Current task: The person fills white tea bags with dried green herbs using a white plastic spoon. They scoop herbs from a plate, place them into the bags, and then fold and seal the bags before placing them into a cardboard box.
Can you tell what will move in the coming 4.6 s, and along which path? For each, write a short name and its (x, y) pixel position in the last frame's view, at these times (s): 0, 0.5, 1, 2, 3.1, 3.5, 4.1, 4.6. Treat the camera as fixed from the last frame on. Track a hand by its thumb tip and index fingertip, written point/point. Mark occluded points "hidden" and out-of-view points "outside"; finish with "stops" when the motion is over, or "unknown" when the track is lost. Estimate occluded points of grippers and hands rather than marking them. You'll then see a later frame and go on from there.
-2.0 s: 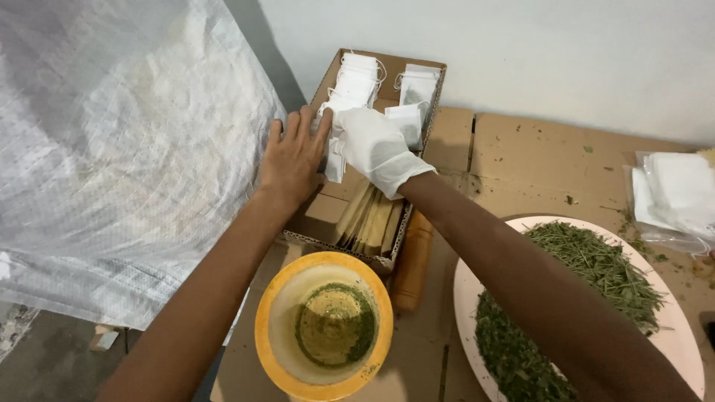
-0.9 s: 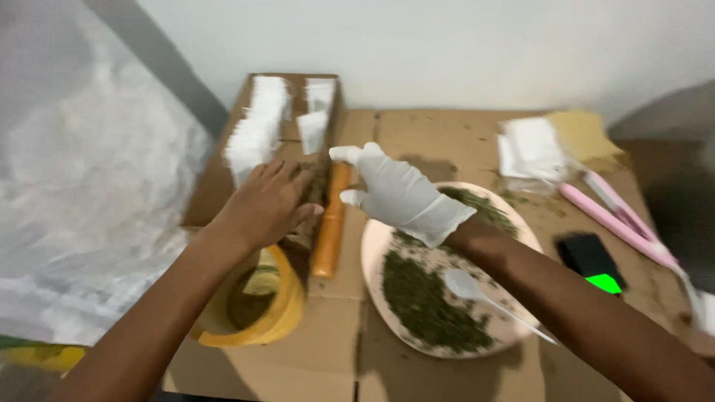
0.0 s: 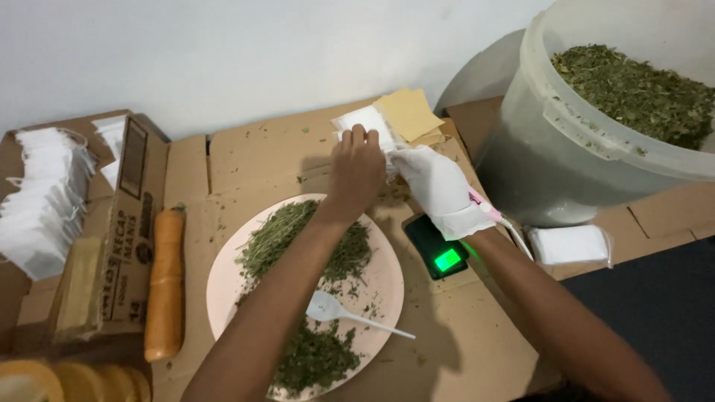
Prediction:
white drawstring tea bag: hidden hidden hidden (387, 158) (331, 246) (305, 288) (301, 297) (299, 299)
left hand: (374, 155)/(370, 148) (372, 152)/(374, 147) (374, 146)/(370, 150) (377, 162)/(373, 155) (317, 241)/(316, 224) (304, 290)/(300, 280) (291, 295)/(292, 292) (285, 289)/(289, 285)
right hand: (392, 169)/(391, 160) (396, 167)/(395, 155) (380, 162)/(382, 153) (394, 152)/(391, 150) (350, 224)/(351, 220) (312, 279)/(312, 275) (312, 286)/(312, 277) (313, 294)/(301, 282)

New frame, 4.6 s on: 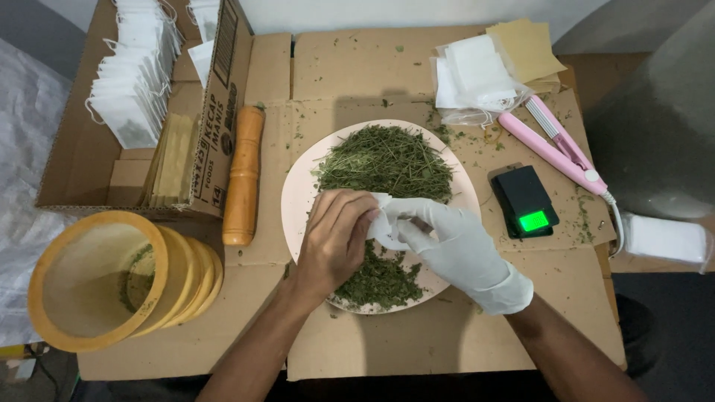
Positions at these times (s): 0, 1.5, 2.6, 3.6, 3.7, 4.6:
white plastic spoon: (418, 249) (418, 249) hidden hidden (434, 262) (413, 225)
white drawstring tea bag: (384, 223) (364, 209) (390, 225) (385, 230) (376, 225) (306, 229)
left hand: (375, 209)/(381, 206) (361, 205)/(366, 204) (388, 225)/(397, 211) (399, 248)/(399, 214) (390, 243)/(386, 207) (318, 243)/(311, 207)
right hand: (396, 222)/(386, 207) (437, 197)/(414, 149) (390, 240)/(392, 225) (396, 250)/(380, 227) (400, 247)/(389, 220) (419, 235)/(396, 216)

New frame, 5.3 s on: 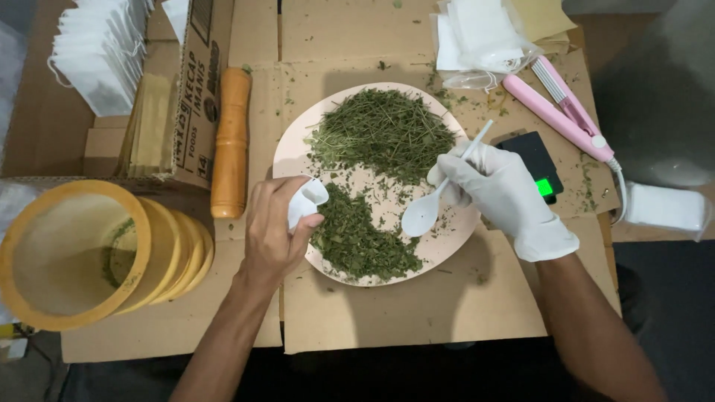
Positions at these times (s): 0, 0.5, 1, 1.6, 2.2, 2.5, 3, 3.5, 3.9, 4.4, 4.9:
white plastic spoon: (437, 192) (430, 197) (434, 194) (451, 215) (429, 228) (442, 215) (425, 196) (437, 174) (401, 171) (351, 156) (354, 171)
white drawstring tea bag: (306, 202) (307, 202) (308, 201) (310, 201) (312, 201) (312, 202) (321, 202) (330, 208) (333, 210) (325, 205) (323, 203)
left hand: (318, 221)/(307, 180) (321, 219)/(308, 179) (322, 219)/(310, 180) (322, 219)/(309, 180) (325, 219)/(312, 180) (324, 220)/(311, 180) (339, 223)/(322, 179) (356, 230)/(333, 181) (362, 228)/(339, 180) (350, 222)/(329, 177) (347, 223)/(322, 175)
right hand: (440, 161)/(436, 182) (423, 173)/(421, 186) (421, 171)/(418, 184) (448, 186)/(447, 198) (424, 199)/(425, 215) (442, 184)/(439, 200) (427, 169)/(421, 184) (448, 147)/(434, 161) (413, 140)/(403, 156) (337, 159)/(329, 163) (344, 157)/(342, 199)

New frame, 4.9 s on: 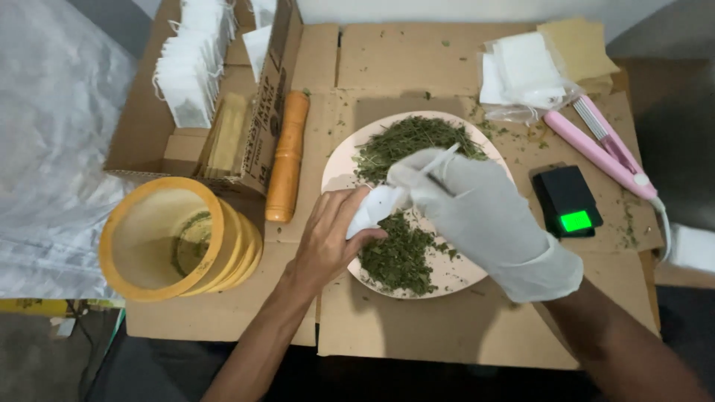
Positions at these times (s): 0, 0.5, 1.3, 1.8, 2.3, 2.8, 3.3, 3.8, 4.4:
white plastic spoon: (404, 186) (476, 199) (451, 230) (469, 212) (469, 209) (433, 190) (395, 175) (383, 205) (418, 181)
right hand: (397, 173)/(392, 210) (483, 188)/(481, 199) (446, 217)/(447, 233) (476, 192)/(469, 197) (478, 192)/(471, 197) (443, 170)/(440, 177) (376, 181)/(368, 178) (405, 182)/(418, 213) (419, 168)/(413, 172)

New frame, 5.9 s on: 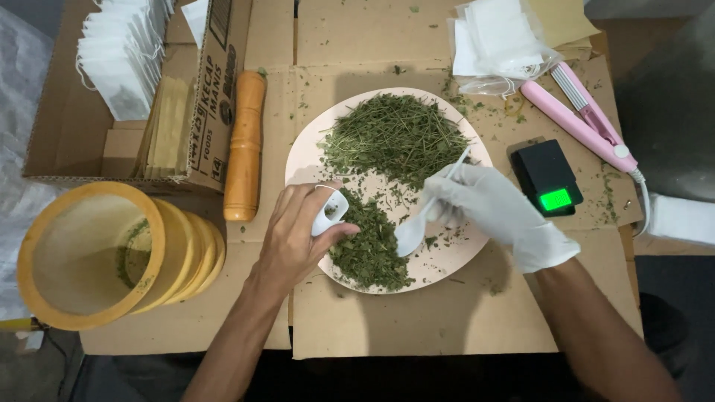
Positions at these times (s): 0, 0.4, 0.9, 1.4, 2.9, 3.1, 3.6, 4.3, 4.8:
white plastic spoon: (425, 211) (423, 206) (446, 181) (384, 177) (352, 184) (366, 182) (374, 180) (384, 197) (419, 174)
white drawstring tea bag: (328, 213) (329, 212) (332, 212) (332, 213) (322, 209) (324, 207) (328, 209) (345, 207) (366, 199)
left hand: (357, 227)/(340, 185) (359, 228)/(338, 180) (361, 228)/(343, 181) (362, 230)/(343, 183) (356, 225)/(323, 166) (348, 222)/(307, 164) (351, 221)/(329, 181) (370, 231)/(341, 173) (380, 225)/(354, 161)
right hand: (424, 182)/(421, 199) (428, 180)/(422, 201) (459, 153)/(447, 166) (393, 150)/(386, 161) (365, 172)/(357, 197) (371, 166)/(361, 191) (376, 163)/(367, 191) (364, 184)/(385, 206) (397, 188)/(395, 181)

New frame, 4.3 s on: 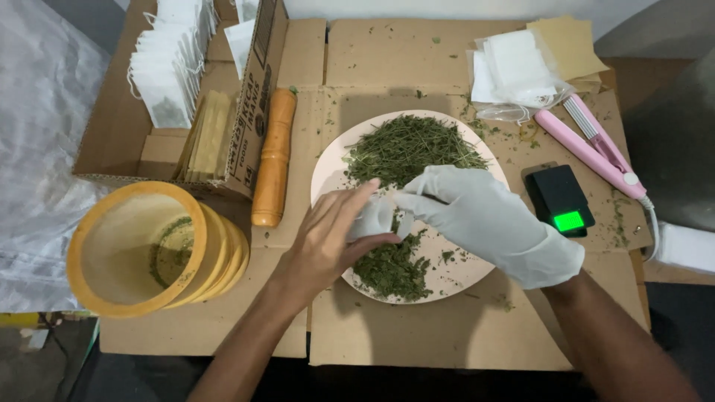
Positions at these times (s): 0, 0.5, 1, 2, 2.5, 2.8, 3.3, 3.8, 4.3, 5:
white plastic spoon: (410, 210) (444, 191) (456, 198) (454, 214) (442, 223) (438, 215) (455, 211) (457, 225) (471, 221) (472, 183)
white drawstring tea bag: (372, 218) (391, 212) (369, 200) (368, 199) (369, 198) (370, 198) (372, 200) (370, 201) (370, 200) (379, 207)
left hand: (392, 242)/(372, 186) (402, 238)/(383, 175) (380, 222)/(362, 178) (376, 216)/(356, 177) (378, 216)/(357, 175) (379, 217)/(358, 175) (381, 219)/(365, 179) (377, 221)/(358, 180) (377, 221)/(357, 179) (385, 228)/(370, 186)
right hand: (392, 197)/(410, 219) (423, 202)/(420, 197) (461, 180)/(460, 183) (464, 195)/(455, 200) (452, 192)/(449, 208) (446, 194)/(438, 205) (473, 185)/(461, 199) (466, 194)/(458, 214) (479, 188)/(474, 210) (502, 157)/(487, 164)

